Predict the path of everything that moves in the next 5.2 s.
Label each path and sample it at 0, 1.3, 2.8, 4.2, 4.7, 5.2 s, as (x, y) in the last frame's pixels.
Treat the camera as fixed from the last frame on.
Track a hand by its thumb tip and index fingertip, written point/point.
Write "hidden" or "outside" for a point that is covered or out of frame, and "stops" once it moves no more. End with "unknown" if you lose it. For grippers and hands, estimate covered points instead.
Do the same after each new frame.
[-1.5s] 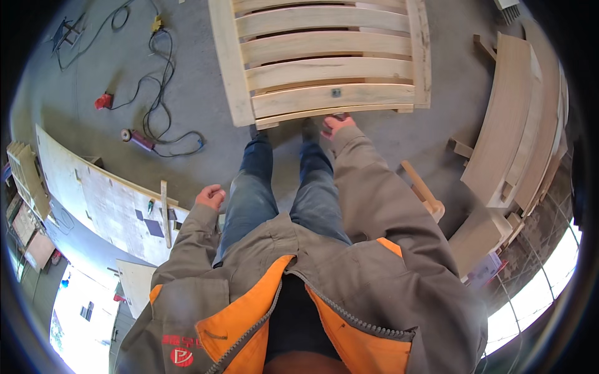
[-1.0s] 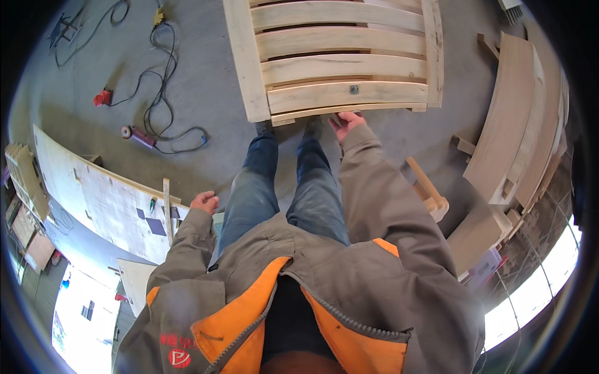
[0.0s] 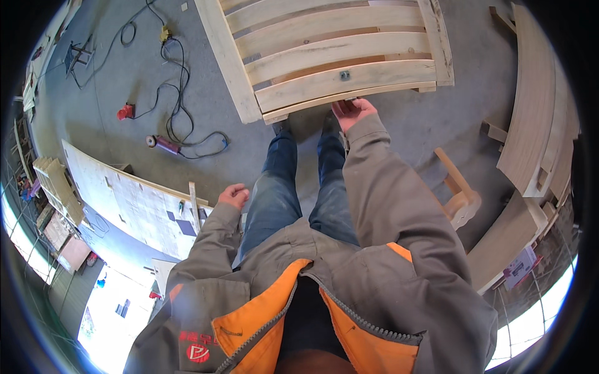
dark metal hasp latch: (348, 102) (350, 82) stops
left hand: (246, 191)/(242, 185) (251, 191)/(249, 185) (246, 182)/(244, 178) (268, 170)/(263, 165) (264, 171)/(260, 165) (240, 158)/(238, 152)
right hand: (354, 100)/(349, 90) (359, 90)/(352, 89) (344, 91)/(357, 88) (345, 96)/(346, 73) (354, 96)/(346, 70) (335, 106)/(351, 76)

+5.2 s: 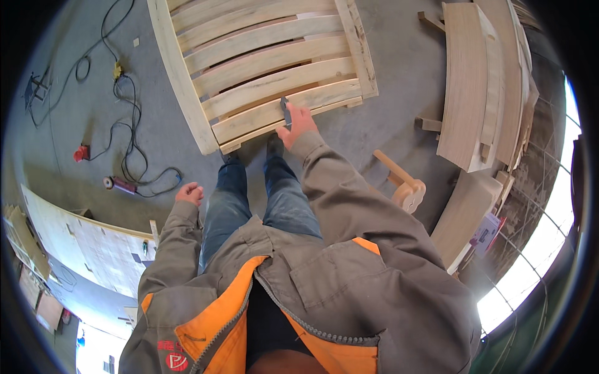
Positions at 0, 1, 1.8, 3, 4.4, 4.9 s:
slatted wooden crate: (267, 61) (267, 61) outside outside (211, 36) (214, 42)
left hand: (200, 187)/(196, 183) (175, 117)/(187, 110) (182, 89)/(188, 97) (171, 81)/(175, 83) (169, 164)/(170, 133) (169, 153)/(175, 146)
right hand: (278, 130)/(289, 103) (314, 106)/(329, 96) (231, 147)/(225, 157) (231, 145)/(212, 153) (289, 136)/(298, 125) (320, 128)/(328, 120)

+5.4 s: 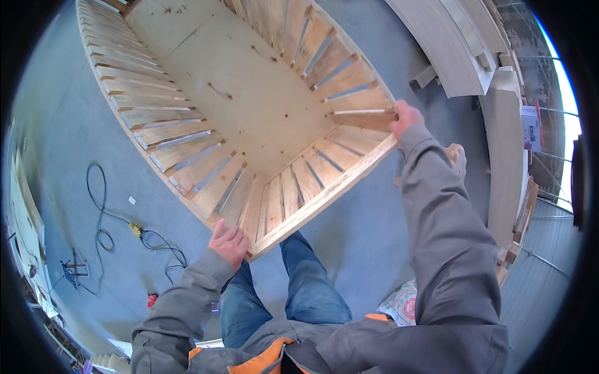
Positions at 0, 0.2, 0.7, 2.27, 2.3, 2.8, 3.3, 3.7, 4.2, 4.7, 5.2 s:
slatted wooden crate: (234, 98) (230, 122) (228, 116) (223, 63) stops
left hand: (241, 247)/(245, 238) (223, 254)/(227, 248) (221, 249)/(229, 239) (239, 270)/(231, 241) (239, 271)/(230, 241) (239, 305)/(222, 290) (243, 327)/(233, 322) (256, 334)/(248, 332) (260, 337)/(252, 336) (239, 328)/(227, 323) (209, 323)/(203, 321)
right hand: (396, 119)/(396, 111) (390, 122)/(388, 116) (382, 186)/(396, 171) (347, 195)/(334, 200) (346, 196)/(334, 201) (347, 222)/(349, 225) (315, 242)/(320, 239) (284, 258)/(288, 248) (302, 222)/(307, 210) (347, 225)/(352, 220) (299, 220)/(307, 209)

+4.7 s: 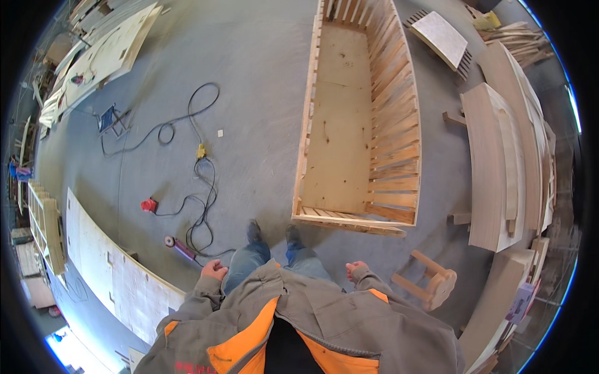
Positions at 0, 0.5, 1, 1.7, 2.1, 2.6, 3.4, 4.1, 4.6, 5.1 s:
red palm sander: (149, 206) (149, 206) (149, 206) (149, 206) (150, 207) (156, 188) (205, 202) (262, 217) (257, 225) (398, 251)
left hand: (225, 269)/(218, 261) (204, 252)/(198, 248) (154, 234)/(151, 236) (149, 212)/(153, 223) (155, 211)/(157, 213) (160, 198)/(163, 200) (202, 232)/(203, 227) (240, 213)/(268, 213) (272, 221)/(295, 208) (421, 247)/(413, 245)
right hand: (344, 264)/(348, 265) (324, 235)/(332, 234) (226, 194)/(235, 187) (190, 207)/(197, 207) (186, 197)/(192, 201) (186, 197)/(195, 196) (199, 208)/(221, 207) (262, 251)/(284, 219) (359, 258)/(371, 243) (430, 285)/(415, 283)

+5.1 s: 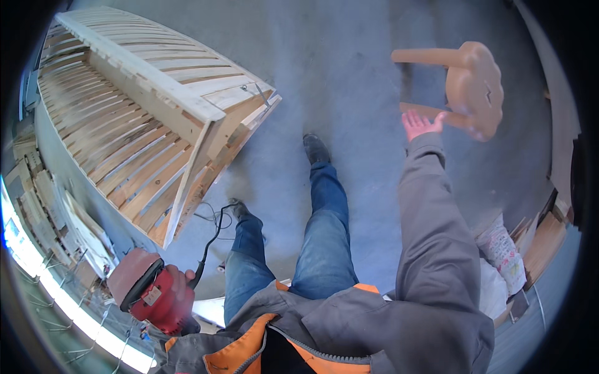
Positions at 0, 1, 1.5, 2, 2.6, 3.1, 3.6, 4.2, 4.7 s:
red palm sander: (154, 293) (176, 272) (193, 265) (187, 263) (181, 278) (187, 282) (192, 282) (201, 276) (205, 273)
small wooden stool: (461, 89) (461, 89) (464, 94) (430, 140) (369, 208) (348, 204) (362, 218) (307, 260) (307, 256)
left hand: (148, 284)/(163, 264) (185, 268)/(204, 262) (197, 259)/(215, 254) (188, 257)/(208, 251) (170, 265)/(189, 259) (176, 263)/(194, 256) (184, 261)/(201, 254) (193, 257)/(210, 249) (195, 250)/(213, 241)
right hand: (446, 112)/(423, 119) (467, 121)/(439, 109) (477, 104)/(458, 90) (436, 191)/(418, 172) (362, 252)/(361, 256) (340, 202)/(351, 192) (360, 232)/(374, 227) (369, 260)/(379, 257) (364, 258)/(373, 253)

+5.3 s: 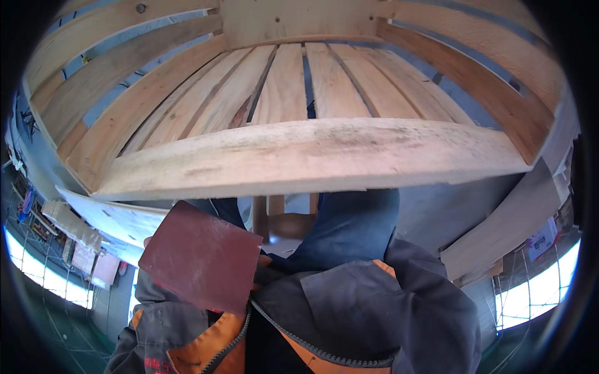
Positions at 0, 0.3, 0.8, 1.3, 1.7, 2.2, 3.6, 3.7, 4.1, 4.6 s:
red palm sander: (201, 258) (219, 256) (291, 303) (305, 321) (322, 330) (352, 315) (341, 286) (338, 286) (313, 310) (315, 301)
left hand: (178, 195)/(219, 181) (184, 213)/(228, 196) (233, 314)/(300, 297) (277, 335)/(291, 313) (311, 340)/(306, 330) (335, 327)/(330, 314) (315, 286)/(313, 277) (311, 296)/(311, 296) (329, 321)/(331, 330) (330, 314)/(333, 318)
right hand: (259, 187)/(264, 170) (390, 139)/(403, 132) (372, 295)/(424, 277) (299, 325)/(357, 301) (331, 328)/(382, 304) (368, 315)/(411, 286) (347, 299)/(403, 271) (340, 294)/(400, 277) (313, 281)/(360, 287) (307, 276)/(353, 280)

